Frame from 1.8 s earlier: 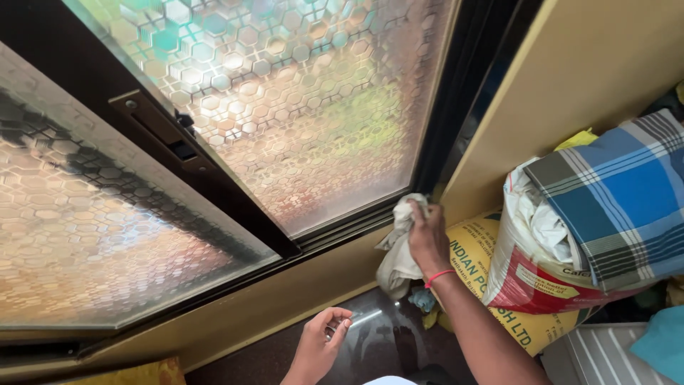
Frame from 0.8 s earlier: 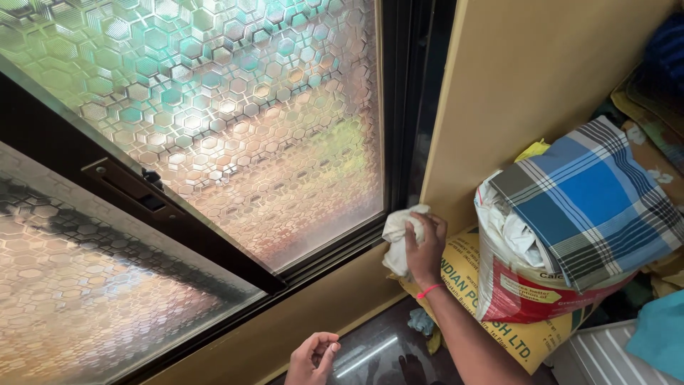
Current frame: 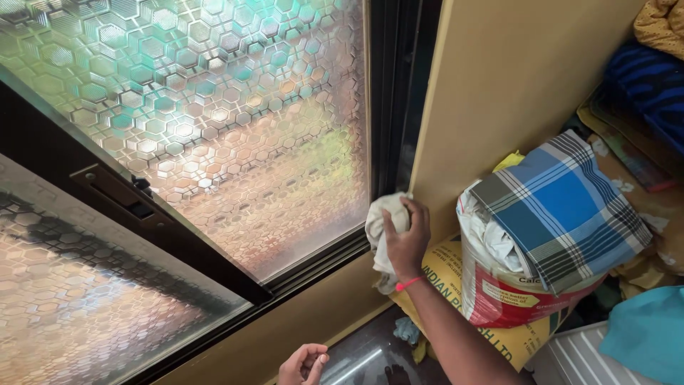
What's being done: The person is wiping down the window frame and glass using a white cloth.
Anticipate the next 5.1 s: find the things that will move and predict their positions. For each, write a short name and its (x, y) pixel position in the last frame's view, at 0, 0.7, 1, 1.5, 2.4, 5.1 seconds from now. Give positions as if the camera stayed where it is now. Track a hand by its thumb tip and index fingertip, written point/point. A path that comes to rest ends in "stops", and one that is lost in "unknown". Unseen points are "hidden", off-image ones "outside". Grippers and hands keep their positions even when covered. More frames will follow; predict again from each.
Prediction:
white cloth: (384, 233) (375, 235) (368, 224) (371, 220) (385, 231) (388, 227)
left hand: (323, 357)/(323, 351) (321, 359)/(321, 354) (321, 359)/(321, 354) (316, 359)/(314, 357) (318, 362)/(316, 360) (341, 355)/(339, 351)
right hand: (385, 212)/(399, 202) (376, 228)/(384, 214) (373, 200)/(381, 181) (375, 197)/(384, 181) (397, 206)/(412, 197) (394, 207)/(405, 194)

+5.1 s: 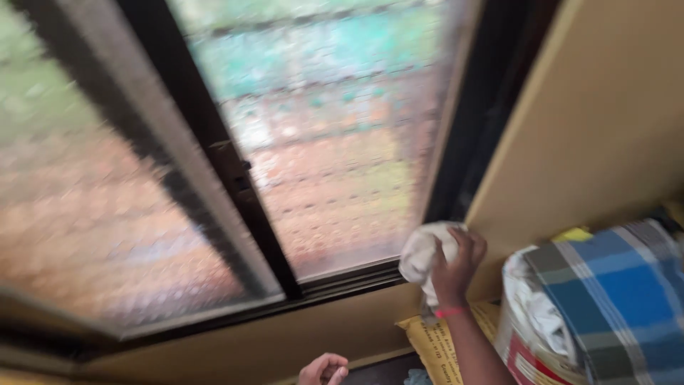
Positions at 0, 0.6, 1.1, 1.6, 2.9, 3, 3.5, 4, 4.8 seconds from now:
white cloth: (425, 257) (366, 291) (263, 296) (257, 312) (111, 382) (118, 377) (166, 366) (157, 360) (122, 366)
left hand: (342, 367)/(341, 363) (316, 379)/(315, 373) outside outside outside outside outside outside outside
right hand: (436, 239)/(451, 230) (372, 285)/(365, 271) (279, 269)/(287, 255) (265, 299)/(264, 286) (122, 356)/(104, 338) (129, 356)/(111, 339) (178, 340)/(163, 323) (167, 341)/(159, 322) (137, 350)/(134, 328)

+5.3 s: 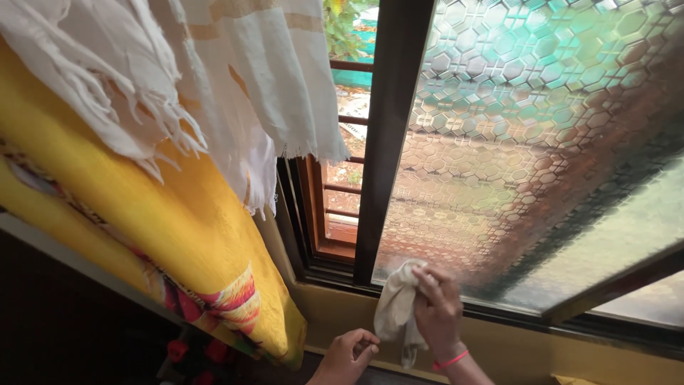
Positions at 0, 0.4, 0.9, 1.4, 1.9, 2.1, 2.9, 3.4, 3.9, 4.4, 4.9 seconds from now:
white cloth: (398, 304) (423, 247) (383, 280) (385, 300) (411, 247) (401, 231) (389, 285) (377, 262) (372, 292) (392, 256) (385, 285)
right hand: (416, 287)/(412, 271) (467, 208)/(465, 202) (407, 262)/(403, 244) (404, 288)/(393, 274) (449, 223)/(440, 211) (382, 238)/(395, 221) (390, 297)/(378, 284) (389, 254)/(372, 241) (384, 303)/(357, 286) (417, 244)/(407, 226) (393, 281)/(384, 267)

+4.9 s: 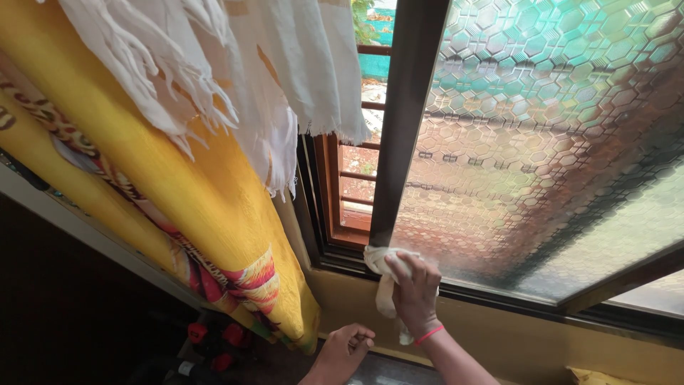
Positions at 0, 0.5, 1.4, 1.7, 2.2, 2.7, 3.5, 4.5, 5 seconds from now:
white cloth: (389, 276) (404, 272) (403, 293) (420, 288) (421, 278) (414, 294) (454, 307) (497, 312) (506, 312)
left hand: (370, 343)/(371, 337) (369, 347)/(369, 341) (367, 343)/(366, 338) (362, 343)/(361, 338) (354, 347)/(353, 342) (358, 346)/(358, 340) (380, 350)/(380, 345) (392, 346)/(391, 342) (406, 335)/(406, 323)
right hand: (398, 273)/(389, 258) (423, 250)/(416, 245) (418, 290)/(403, 274) (451, 266)/(446, 250) (451, 261)/(455, 246) (439, 279)/(436, 260) (483, 286)/(486, 272) (529, 299)/(540, 282) (538, 300)/(549, 283)

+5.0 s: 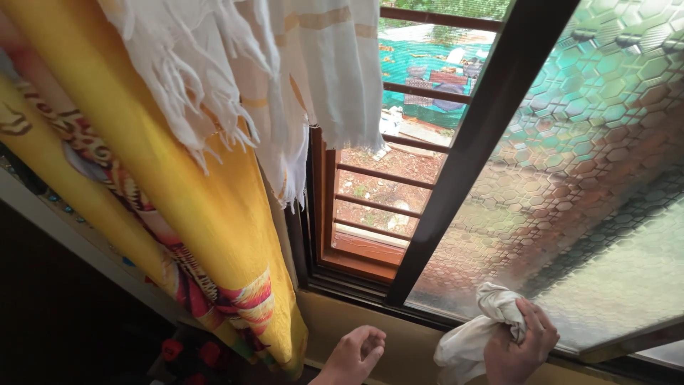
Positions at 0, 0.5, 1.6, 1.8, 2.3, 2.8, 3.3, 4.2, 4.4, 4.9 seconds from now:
white cloth: (478, 329) (467, 307) (438, 301) (441, 303) (435, 298) (412, 316) (462, 280) (453, 283) (442, 290) (446, 309)
left hand: (381, 350)/(382, 338) (405, 327)/(396, 284) (409, 284)/(403, 273) (404, 282)/(398, 272) (391, 294)/(387, 289) (394, 322)/(391, 297) (398, 337)/(398, 320) stops
right hand: (509, 319)/(519, 302) (492, 288)/(511, 289) (453, 294)/(464, 281) (456, 295)/(466, 282) (454, 287)/(464, 278) (423, 316)/(425, 301) (500, 257)/(510, 250) (488, 251)/(502, 244) (458, 271)/(469, 264) (463, 289)/(473, 276)

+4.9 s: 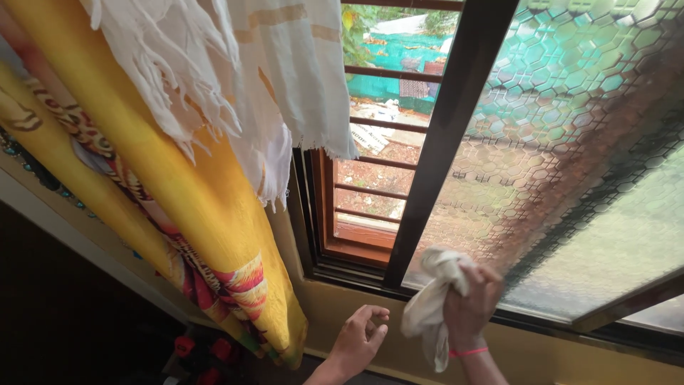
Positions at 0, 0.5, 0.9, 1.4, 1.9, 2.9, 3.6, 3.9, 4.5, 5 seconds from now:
white cloth: (434, 299) (416, 310) (432, 291) (416, 314) (434, 288) (400, 282) (384, 300) (378, 297) (416, 270) (428, 294)
left hand: (384, 329)/(386, 315) (384, 330)/(384, 314) (382, 329)/(382, 313) (381, 327)/(382, 313) (382, 328)/(384, 313) (380, 337)/(381, 321) (376, 342)/(376, 325) (374, 345)/(376, 327) (370, 334)/(371, 318) (378, 330)/(379, 313)
right hand: (450, 279)/(459, 265) (434, 302)/(439, 284) (457, 267)/(471, 255) (427, 306)/(435, 287) (462, 266)/(477, 256) (423, 263)/(431, 247) (395, 290)/(398, 270) (389, 291)/(389, 269) (433, 250)/(439, 234) (426, 301)/(419, 286)

